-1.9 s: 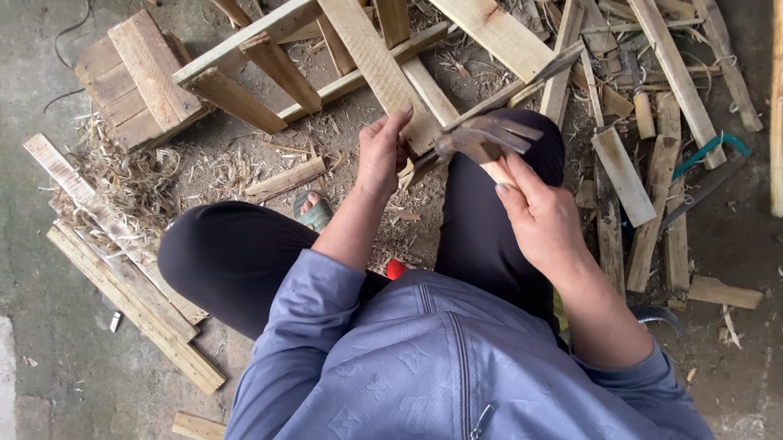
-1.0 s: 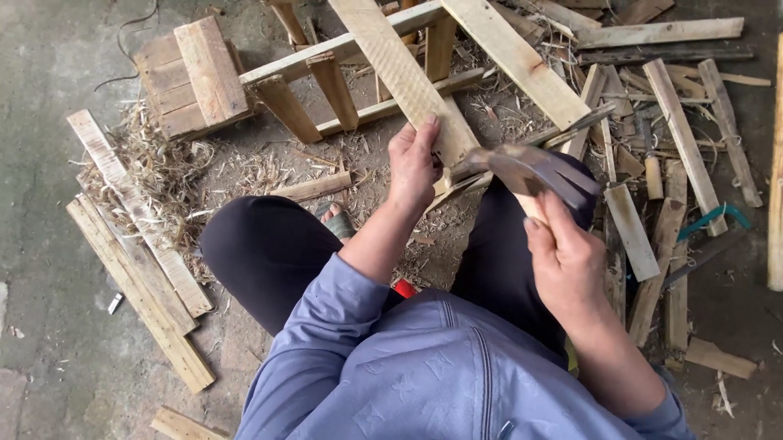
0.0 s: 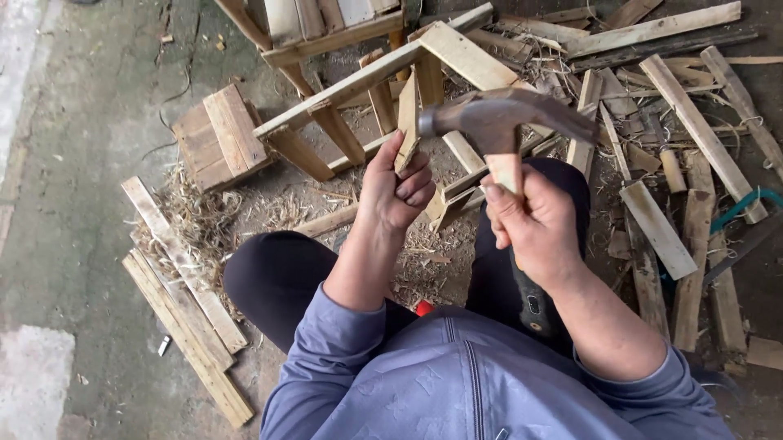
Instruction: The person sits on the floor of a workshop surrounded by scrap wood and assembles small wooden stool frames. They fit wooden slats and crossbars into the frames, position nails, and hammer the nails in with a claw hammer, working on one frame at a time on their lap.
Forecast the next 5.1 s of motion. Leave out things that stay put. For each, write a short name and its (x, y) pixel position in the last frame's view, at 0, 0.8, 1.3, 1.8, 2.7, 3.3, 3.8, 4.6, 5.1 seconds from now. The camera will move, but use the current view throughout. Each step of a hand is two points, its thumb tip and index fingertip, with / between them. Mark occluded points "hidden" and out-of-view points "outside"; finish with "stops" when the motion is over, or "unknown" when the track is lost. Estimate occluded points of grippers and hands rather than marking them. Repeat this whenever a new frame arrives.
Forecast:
claw hammer with orange and black handle: (508, 186) (521, 221) (531, 187) (528, 180) (521, 179) (501, 186) (497, 181) (501, 177) (502, 156)
left hand: (396, 130)/(398, 160) (413, 143)/(416, 164) (425, 149)/(423, 163) (418, 143)/(416, 157) (423, 146)/(419, 159) (425, 148)/(424, 161) (425, 150)/(428, 164) stops
right hand: (491, 186)/(485, 191) (490, 214)/(507, 212) (519, 190)/(526, 199) (516, 186)/(519, 190) (511, 186)/(514, 186) (495, 194)/(500, 179) (490, 193)/(490, 172) (496, 186)/(496, 173) (493, 159)/(474, 123)

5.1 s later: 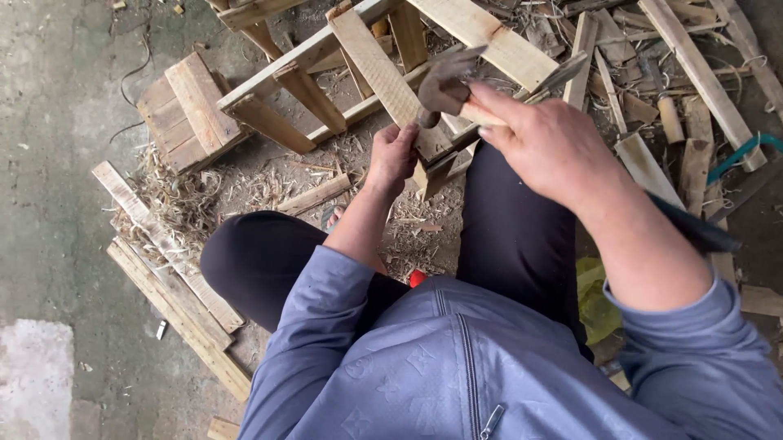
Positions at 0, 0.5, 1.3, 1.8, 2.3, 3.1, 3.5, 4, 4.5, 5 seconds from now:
claw hammer with orange and black handle: (502, 122) (530, 114) (526, 106) (524, 114) (511, 142) (494, 164) (483, 171) (493, 162) (510, 161) (499, 167)
right hand: (492, 126)/(471, 86) (495, 111)/(477, 83) (496, 107)/(477, 82) (493, 119)/(470, 95) (495, 141)/(474, 109) (494, 171)/(492, 131) (482, 181)/(479, 149) (491, 178)/(486, 137) (494, 174)/(494, 132) (490, 179)/(488, 147)

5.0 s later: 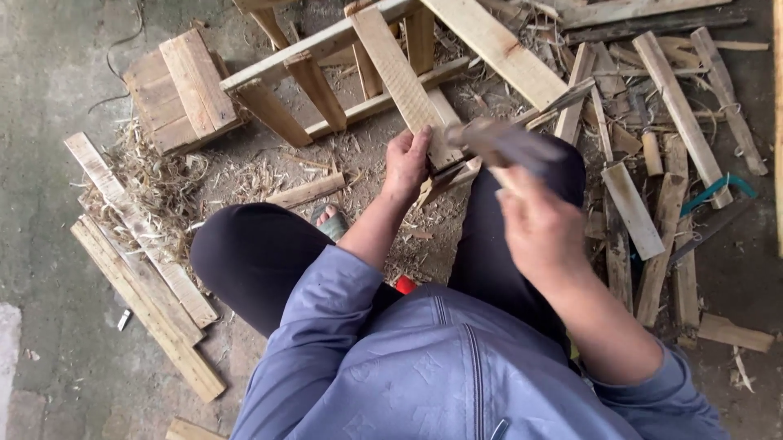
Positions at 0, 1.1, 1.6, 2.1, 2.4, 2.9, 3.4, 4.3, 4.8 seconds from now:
claw hammer with orange and black handle: (516, 183) (583, 184) (585, 181) (653, 197) (638, 198) (567, 131) (549, 119) (536, 148) (452, 129)
narrow rough-sawn wooden slat: (404, 86) (382, 108) stops
left hand: (427, 121)/(434, 134) (340, 163)/(339, 154) (344, 152)/(347, 145) (359, 166)/(360, 160) (356, 165)/(360, 160) (353, 153)/(356, 147) (347, 162)/(353, 155) (350, 166)/(353, 158) (386, 173)/(395, 164)
right hand: (505, 193)/(507, 162) (573, 173)/(562, 151) (585, 186)/(566, 160) (667, 143)/(646, 126) (648, 146)/(632, 134) (567, 136)/(551, 121) (546, 134)/(529, 118) (528, 155)/(518, 142) (431, 124)/(425, 101)

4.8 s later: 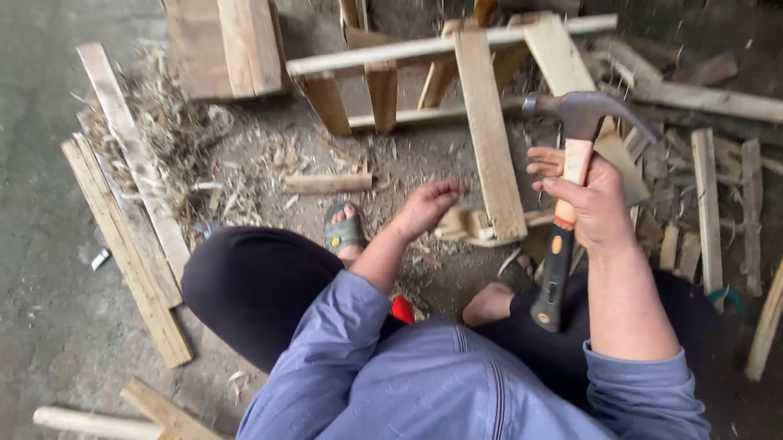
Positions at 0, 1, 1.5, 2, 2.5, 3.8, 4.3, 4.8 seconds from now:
claw hammer with orange and black handle: (568, 202) (527, 175) (526, 172) (690, 179) (625, 202) (668, 154) (491, 34) (472, 33)
narrow rough-sawn wooden slat: (489, 134) (485, 144) (486, 143) (497, 150) (493, 170) (492, 159) (481, 153) (476, 147)
partly assembled wooden stool frame: (465, 115) (457, 120) (466, 118) (488, 120) (485, 126) (461, 114) stops
left hand: (454, 197)/(465, 189) (462, 234)/(479, 223) (464, 227)/(485, 221) (457, 152)/(473, 161) (483, 116)/(475, 135) (473, 106)/(467, 122) (457, 98)/(458, 101) (452, 95)/(450, 99)
right hand: (546, 185)/(550, 158) (502, 153)/(506, 126) (506, 150)/(504, 121) (679, 142)/(700, 97) (607, 162)/(619, 154) (650, 122)/(650, 95) (480, 53)/(475, 36) (456, 48)/(461, 43)

